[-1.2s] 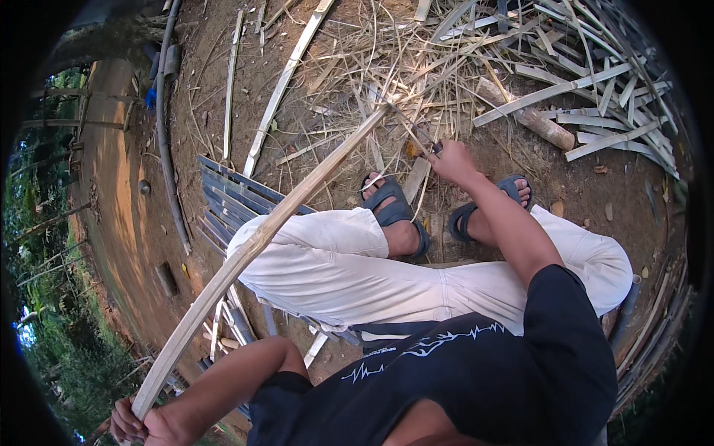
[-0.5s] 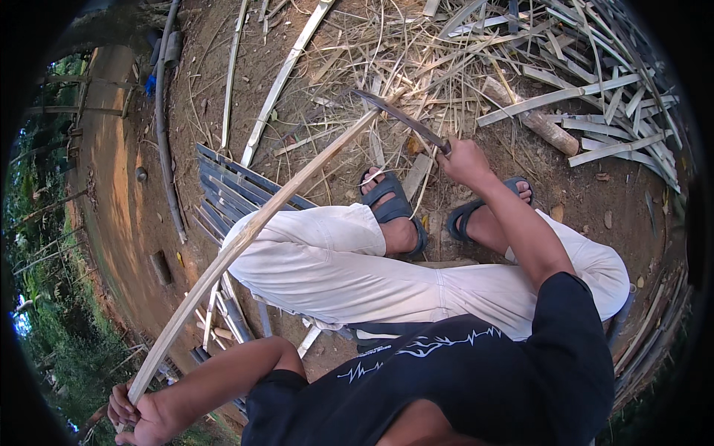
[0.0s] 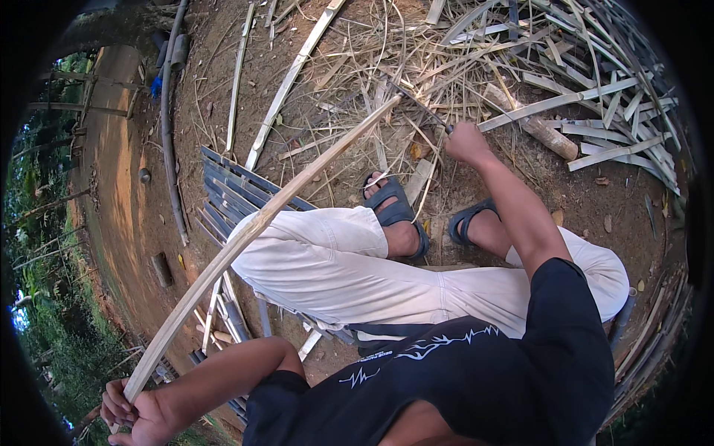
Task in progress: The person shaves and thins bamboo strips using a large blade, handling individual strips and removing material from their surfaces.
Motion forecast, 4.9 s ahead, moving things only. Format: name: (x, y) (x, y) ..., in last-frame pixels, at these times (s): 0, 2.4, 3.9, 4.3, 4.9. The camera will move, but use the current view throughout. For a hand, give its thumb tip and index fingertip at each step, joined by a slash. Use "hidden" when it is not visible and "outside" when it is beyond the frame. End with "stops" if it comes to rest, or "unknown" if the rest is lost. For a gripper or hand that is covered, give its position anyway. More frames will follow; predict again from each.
long bamboo strip: (257, 226) (230, 229) (312, 308) (329, 283) (329, 287)
machete with holes in the blade: (422, 106) (249, 269) (340, 260) (318, 287) (330, 300)
right hand: (449, 141)/(454, 140) (365, 305)/(371, 283) (416, 309)/(426, 294) (416, 308)/(427, 293) (431, 281)/(442, 274)

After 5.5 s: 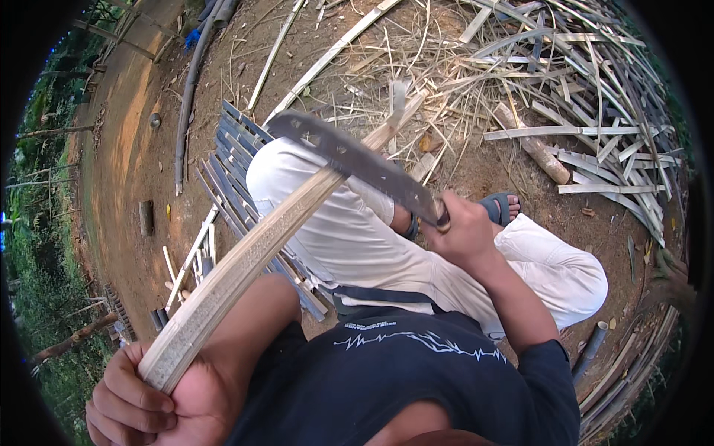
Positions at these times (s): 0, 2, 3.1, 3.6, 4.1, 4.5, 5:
long bamboo strip: (329, 181) outside (417, 114) (393, 127) (393, 190) (407, 164) (416, 138)
machete with holes in the blade: (366, 165) (423, 121) (448, 136) (447, 133) (411, 175) (428, 144) (413, 163)
right hand: (433, 212)/(445, 206) (453, 87)/(434, 89) (459, 188)/(468, 166) (459, 208)/(469, 193) (458, 227)/(467, 213) (480, 189)/(485, 174) (480, 154)/(482, 143)

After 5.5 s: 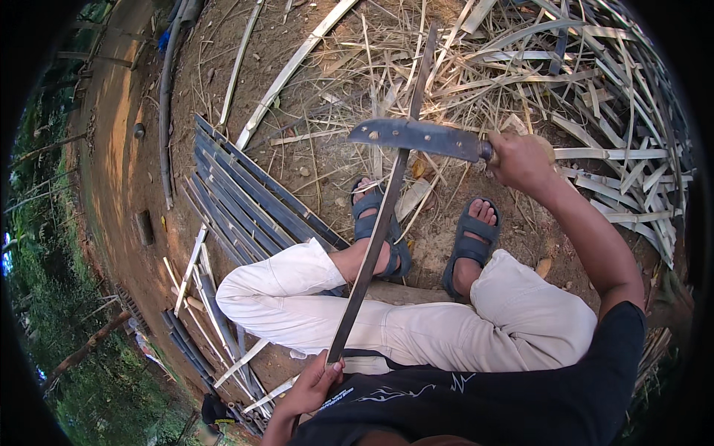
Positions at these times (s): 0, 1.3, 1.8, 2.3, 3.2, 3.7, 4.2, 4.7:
long bamboo strip: (394, 187) (400, 189) (391, 194) (394, 197) (393, 204) (387, 207) (373, 224) (379, 224)
machete with holes in the blade: (426, 137) (462, 85) (466, 68) (387, 267) (447, 100) (441, 106) (385, 200) (382, 197)
left hand: (339, 364)/(342, 367) (332, 372)/(329, 385) (320, 371)/(321, 388) (318, 361)/(329, 386) (324, 361)/(325, 390) (325, 360)/(328, 390) (321, 363)/(335, 389) (326, 360)/(341, 386)
right hand: (497, 157)/(503, 141) (503, 126)/(505, 117) (506, 105)/(509, 100) (458, 245)/(457, 231) (498, 129)/(503, 119) (495, 124)/(498, 117) (458, 215)/(460, 200) (458, 212)/(457, 196)

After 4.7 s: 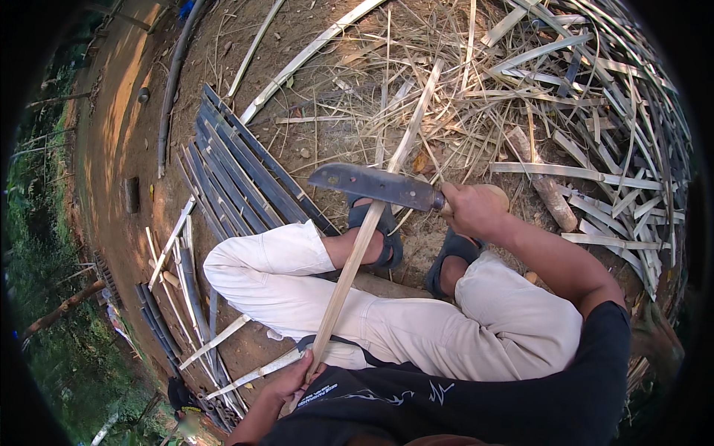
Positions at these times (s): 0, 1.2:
machete with holes in the blade: (382, 186) (375, 246)
right hand: (454, 210)/(456, 194) (447, 243)/(447, 229)

